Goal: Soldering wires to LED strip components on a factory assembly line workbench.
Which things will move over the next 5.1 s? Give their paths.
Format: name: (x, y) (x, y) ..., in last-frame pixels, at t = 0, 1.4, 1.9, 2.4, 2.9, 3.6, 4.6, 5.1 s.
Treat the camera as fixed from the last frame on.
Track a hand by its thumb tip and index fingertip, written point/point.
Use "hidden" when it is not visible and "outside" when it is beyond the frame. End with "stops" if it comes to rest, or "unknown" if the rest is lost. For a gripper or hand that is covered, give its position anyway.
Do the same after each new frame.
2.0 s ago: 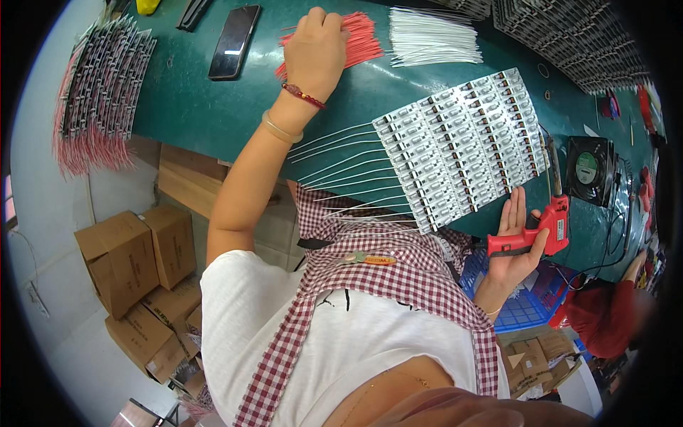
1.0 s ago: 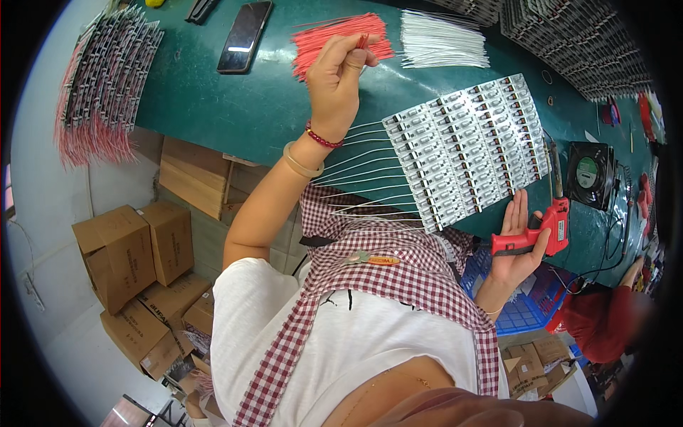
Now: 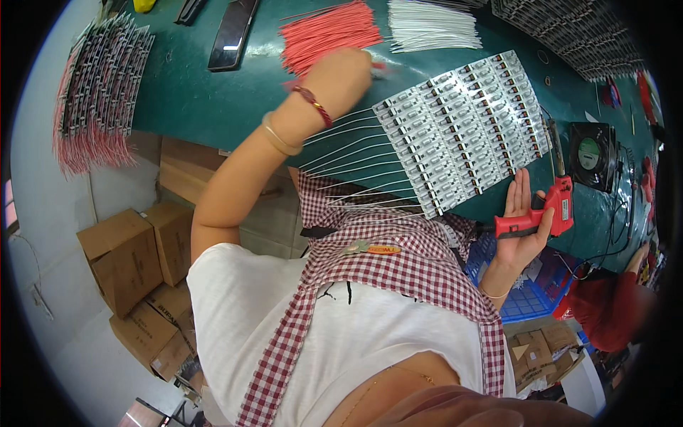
red soldering gun: (558, 199) (549, 207) (475, 187) (475, 196) (473, 199) (482, 201) (475, 209) (485, 211)
small bunch of red wires: (375, 65) (369, 135) (304, 145) (306, 146) stops
left hand: (366, 72)/(358, 69) (361, 136)/(368, 127) (357, 132)/(374, 117) (364, 133)/(378, 117) stops
right hand: (551, 208)/(540, 190) (545, 228)/(529, 206) (453, 209)/(455, 192) (451, 221)/(455, 207) (448, 224)/(454, 210) (452, 224)/(461, 202) (449, 230)/(455, 213) (454, 231)/(462, 207)

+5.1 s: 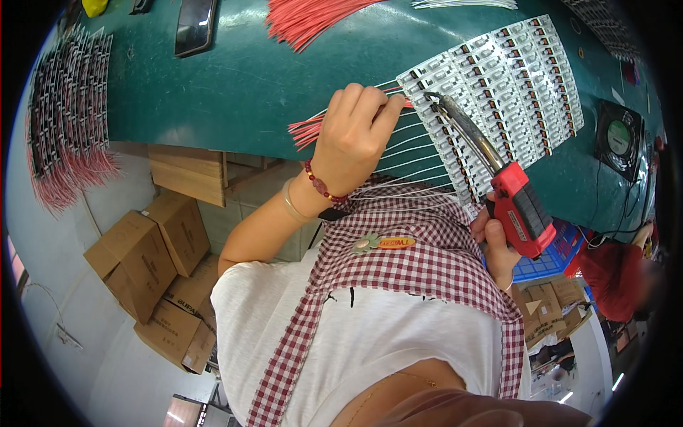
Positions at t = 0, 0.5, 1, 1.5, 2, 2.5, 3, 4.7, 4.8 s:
red soldering gun: (515, 196) (503, 200) (499, 202) (506, 211) (504, 214) (504, 216) (516, 219) (500, 217) (500, 218)
small bunch of red wires: (309, 130) (316, 140) (314, 141) (318, 146) (321, 147) (318, 151) (319, 150) (334, 170) (334, 170)
left hand: (384, 115)/(399, 97) (390, 126)/(407, 108) (387, 125)/(405, 108) (395, 133)/(409, 117) (393, 132)/(409, 117) (389, 128)/(406, 115) (393, 137)/(403, 115) (403, 144)/(421, 135) (403, 145)/(421, 135)
right hand: (483, 220)/(489, 188) (475, 224)/(481, 196) (466, 223)/(470, 209) (474, 232)/(473, 227) (465, 234)/(470, 222) (472, 235)/(473, 224) (482, 240)/(489, 209) (472, 234)/(476, 223) (472, 235)/(476, 224)

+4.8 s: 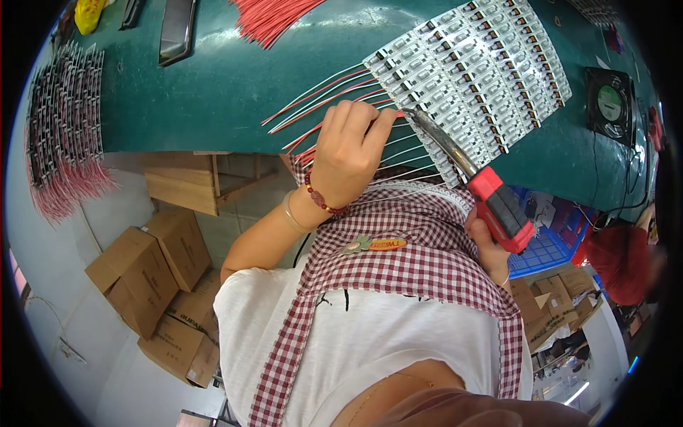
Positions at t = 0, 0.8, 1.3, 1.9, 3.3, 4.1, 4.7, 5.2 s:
red soldering gun: (493, 197) (496, 204) (500, 208) (495, 207) (507, 216) (502, 221) (500, 221) (485, 223)
small bunch of red wires: (307, 156) (306, 153) (307, 155) hidden (317, 163) (325, 174) stops
right hand: (465, 219)/(468, 207) (465, 224)/(468, 211) (468, 227)/(470, 214) (465, 225)/(469, 211) (474, 236)/(477, 226) (472, 240)/(475, 229) (470, 237)/(474, 226) (468, 233)/(476, 215)

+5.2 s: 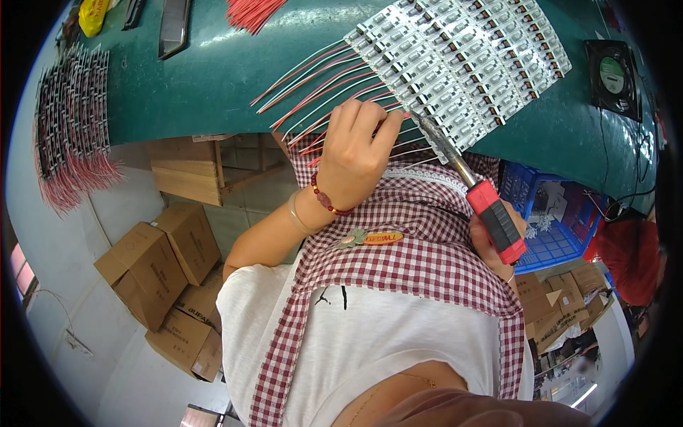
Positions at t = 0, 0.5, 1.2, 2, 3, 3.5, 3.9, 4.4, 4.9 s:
red soldering gun: (490, 210) (511, 214) (503, 211) (500, 219) (506, 219) stops
small bunch of red wires: (316, 160) (312, 149) (320, 160) (415, 132) (414, 127) (420, 135) stops
left hand: (386, 126)/(399, 114) (386, 124)/(396, 113) (391, 132)/(403, 116) (394, 145)/(410, 128) (396, 138)/(409, 124) (399, 147)/(414, 132) (399, 145)/(413, 132) (398, 142)/(413, 130) (401, 141)/(410, 135)
right hand: (472, 222)/(480, 203) (480, 230)/(484, 218) (474, 224)/(480, 213) (473, 232)/(479, 225) stops

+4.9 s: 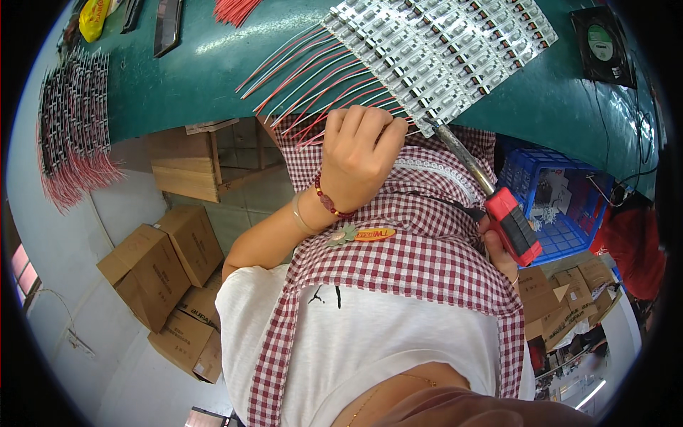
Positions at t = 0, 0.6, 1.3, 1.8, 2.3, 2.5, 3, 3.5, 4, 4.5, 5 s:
red soldering gun: (507, 216) (500, 219) (530, 196) (535, 191) (517, 209) (506, 208) (496, 213) (500, 216) (503, 218) (508, 219) (504, 212)
left hand: (392, 132)/(399, 124) (397, 129)/(401, 126) outside outside (396, 124)/(393, 119) (398, 132)/(392, 130) (397, 133)/(390, 130) (399, 131)/(389, 130) (398, 130)/(391, 127) stops
right hand: (481, 224)/(484, 217) (478, 227)/(481, 218) (505, 218)/(506, 187) (510, 211)/(511, 177) (493, 231)/(495, 200) (477, 227)/(480, 219) (474, 226)/(479, 216) (479, 230)/(482, 216) (476, 229)/(480, 221) stops

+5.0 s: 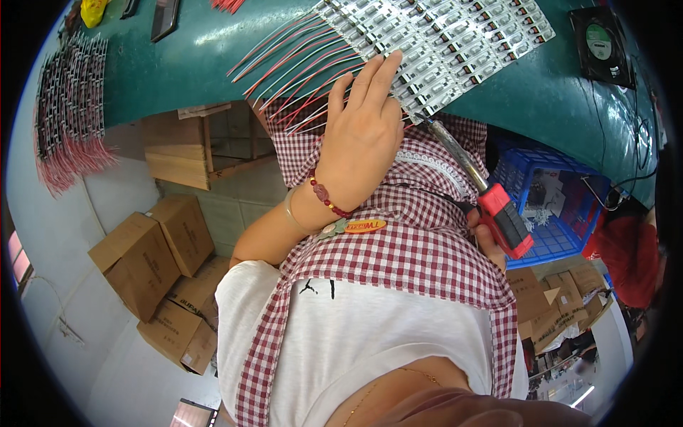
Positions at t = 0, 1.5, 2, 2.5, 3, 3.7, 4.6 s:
red soldering gun: (498, 210) (499, 213) (504, 215) (562, 208) (637, 147) (648, 211) (647, 198)
right hand: (469, 222)/(471, 218) (469, 225)/(471, 219) (469, 228)/(472, 221) (544, 224)/(544, 188) (632, 150)/(629, 141) (637, 214)/(636, 178) (639, 199)/(636, 163)

